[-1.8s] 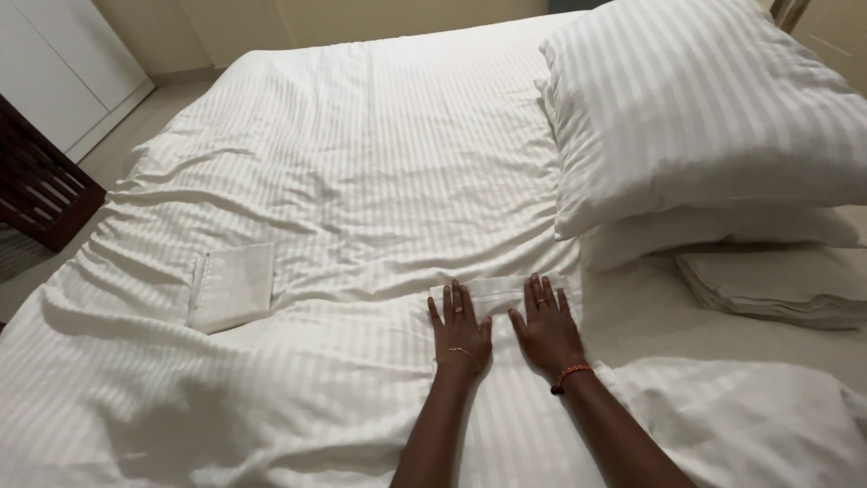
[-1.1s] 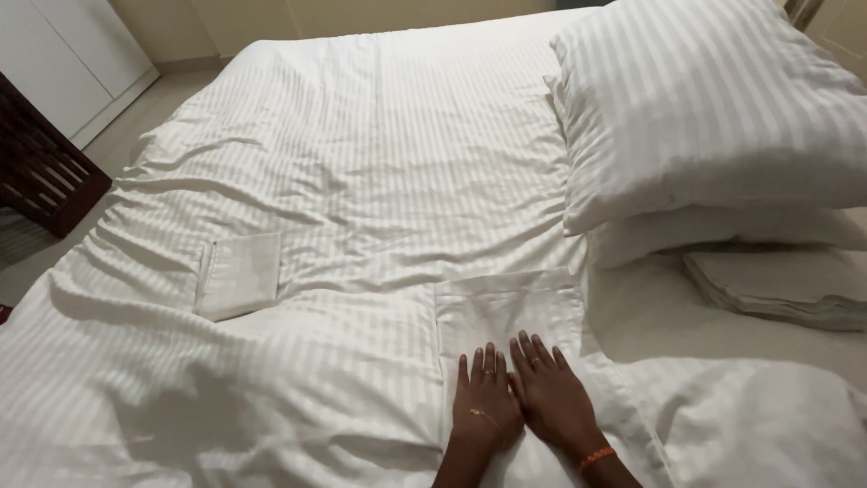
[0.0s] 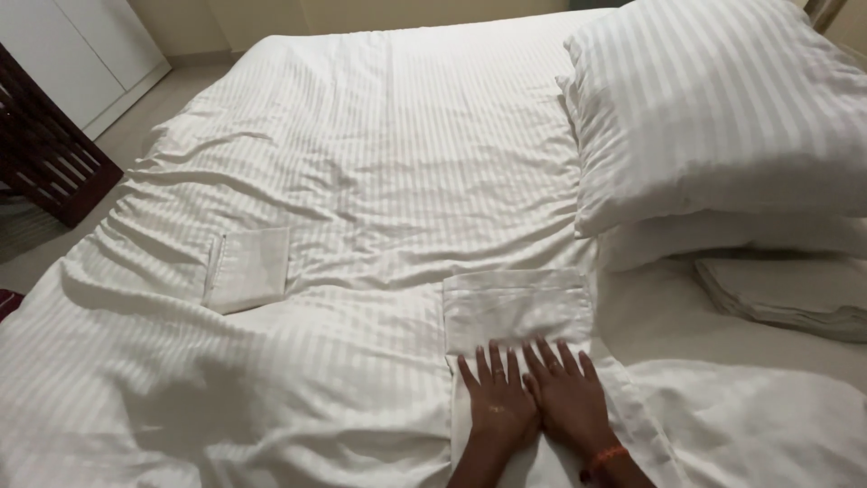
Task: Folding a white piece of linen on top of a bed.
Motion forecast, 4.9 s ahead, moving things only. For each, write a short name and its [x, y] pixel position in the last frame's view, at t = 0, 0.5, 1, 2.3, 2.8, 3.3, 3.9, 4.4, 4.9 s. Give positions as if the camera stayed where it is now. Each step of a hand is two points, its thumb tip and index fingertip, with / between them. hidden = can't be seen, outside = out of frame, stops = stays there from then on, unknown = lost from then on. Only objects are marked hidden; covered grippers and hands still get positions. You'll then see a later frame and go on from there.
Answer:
white striped pillowcase: [538, 374] [538, 374] [538, 374] [538, 383] [579, 392] [565, 381] [520, 415] [513, 424] [513, 424]
left hand: [528, 382]/[508, 350] [519, 322]/[512, 292] [523, 362]/[505, 329] [461, 426]/[476, 404] [450, 338]/[455, 327] [398, 302]/[371, 291] [505, 469]/[479, 407] [528, 434]/[536, 381] [539, 430]/[532, 387]
right hand: [529, 380]/[530, 347] [523, 315]/[536, 285] [528, 362]/[557, 328] unknown

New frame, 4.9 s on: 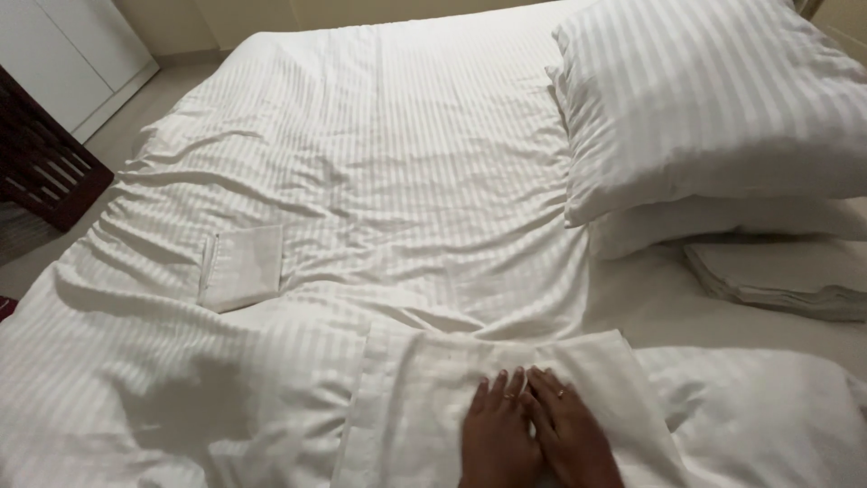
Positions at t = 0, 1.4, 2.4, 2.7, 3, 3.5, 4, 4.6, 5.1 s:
left hand: [534, 420]/[525, 378] [454, 367]/[441, 319] [508, 370]/[499, 339] [492, 371]/[470, 339] [439, 357]/[419, 326] [434, 371]/[409, 334] [444, 440]/[414, 390] [508, 387]/[497, 350] [515, 401]/[503, 373]
right hand: [525, 402]/[529, 375] [583, 473]/[597, 435] [513, 373]/[519, 343] [521, 369]/[543, 335] [562, 355]/[589, 329] [579, 394]/[602, 346] [596, 453]/[619, 404] [511, 387]/[516, 346] [519, 405]/[519, 375]

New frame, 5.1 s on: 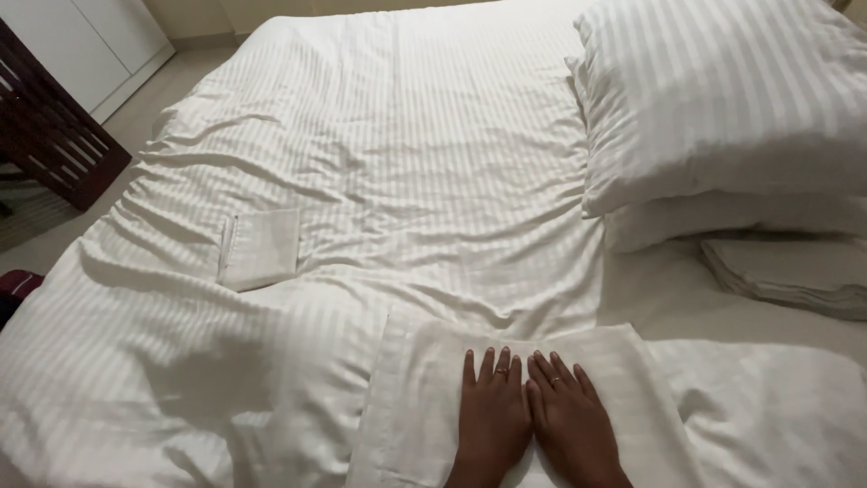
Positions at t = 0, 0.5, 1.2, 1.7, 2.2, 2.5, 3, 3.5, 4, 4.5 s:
left hand: [527, 384]/[515, 358] [520, 403]/[517, 374] [466, 367]/[455, 337] [526, 384]/[523, 350] [487, 356]/[484, 332] [476, 350]/[472, 325] [487, 352]/[474, 328] [686, 447]/[623, 371] [616, 416]/[602, 429] [575, 399]/[573, 407]
right hand: [531, 390]/[531, 361] [543, 424]/[543, 384] [635, 389]/[646, 333] [498, 378]/[503, 348] [530, 375]/[538, 340] [597, 350]/[601, 323] [643, 338]/[642, 337] [638, 362]/[637, 356] [665, 423]/[664, 403] [773, 447]/[754, 410]

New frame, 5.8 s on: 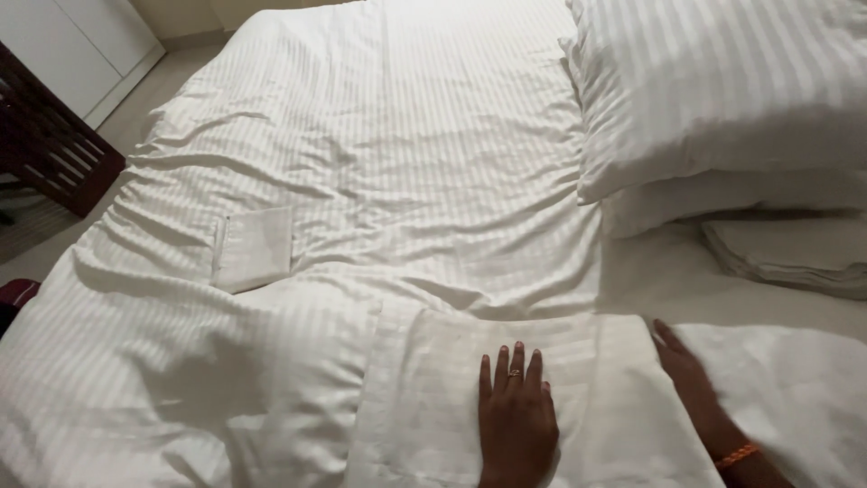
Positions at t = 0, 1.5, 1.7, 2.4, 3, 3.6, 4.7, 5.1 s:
left hand: [545, 387]/[534, 353] [636, 453]/[604, 383] [567, 421]/[528, 365] [466, 362]/[455, 336] [456, 339]/[437, 308] [451, 357]/[434, 321] [461, 368]/[441, 328] [456, 332]/[436, 310]
right hand: [675, 367]/[656, 331] [681, 423]/[697, 432] [693, 430]/[714, 425] [513, 378]/[521, 342] [572, 340]/[600, 312] [595, 384]/[632, 333] [620, 396]/[628, 341] [606, 349]/[615, 312]

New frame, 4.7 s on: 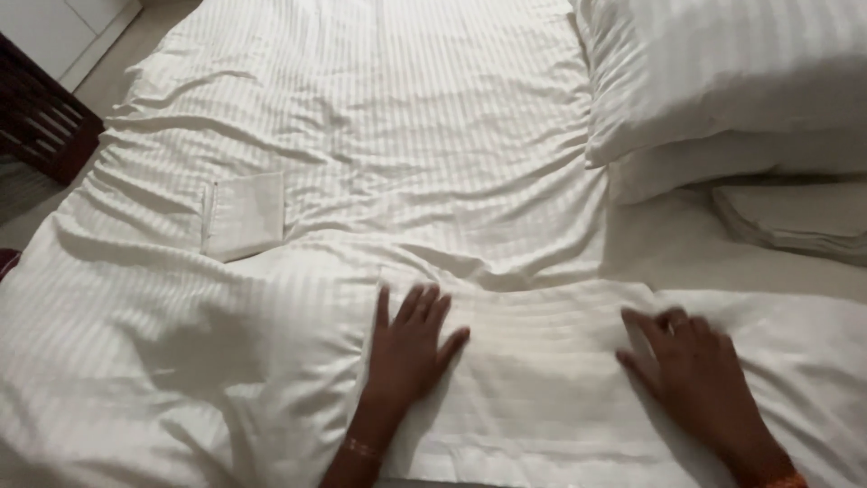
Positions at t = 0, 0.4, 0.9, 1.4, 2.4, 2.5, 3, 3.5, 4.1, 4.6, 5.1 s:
white striped pillowcase: [530, 378] [530, 377] [533, 335] [583, 274] [562, 356] stops
left hand: [462, 334]/[441, 294] [456, 300]/[435, 278] [411, 242]/[410, 219] [415, 345]/[429, 350] [537, 367]/[488, 315] [521, 354]/[474, 306] [488, 320]/[452, 277] [485, 339]/[462, 289] [490, 391]/[463, 336] [551, 342]/[541, 295] [552, 326]/[532, 291]
right hand: [621, 361]/[631, 307] [608, 316]/[617, 279] [657, 240]/[664, 217] [829, 374]/[828, 357] [530, 357]/[544, 316] [545, 351]/[563, 307] [606, 316]/[631, 282] [627, 367]/[653, 306] [674, 455]/[662, 403] [545, 331]/[527, 308] [614, 309]/[625, 279]

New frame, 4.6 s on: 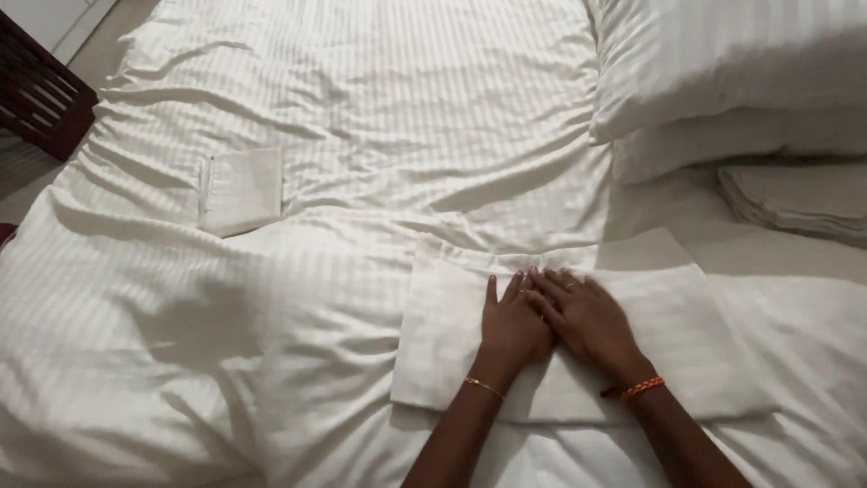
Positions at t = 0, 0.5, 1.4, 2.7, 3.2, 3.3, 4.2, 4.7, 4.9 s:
white striped pillowcase: [565, 329] [565, 329] [565, 329] hidden [532, 332] [531, 333] [503, 347] stops
left hand: [550, 324]/[541, 278] [552, 308]/[532, 274] [583, 362]/[565, 316] [583, 374]/[570, 294] [454, 261]/[498, 271] [477, 260]/[496, 276] [446, 286]/[432, 277] [449, 368]/[414, 334] [445, 367]/[427, 321]
right hand: [545, 313]/[528, 291] [614, 292]/[627, 262] [610, 372]/[638, 318] unknown

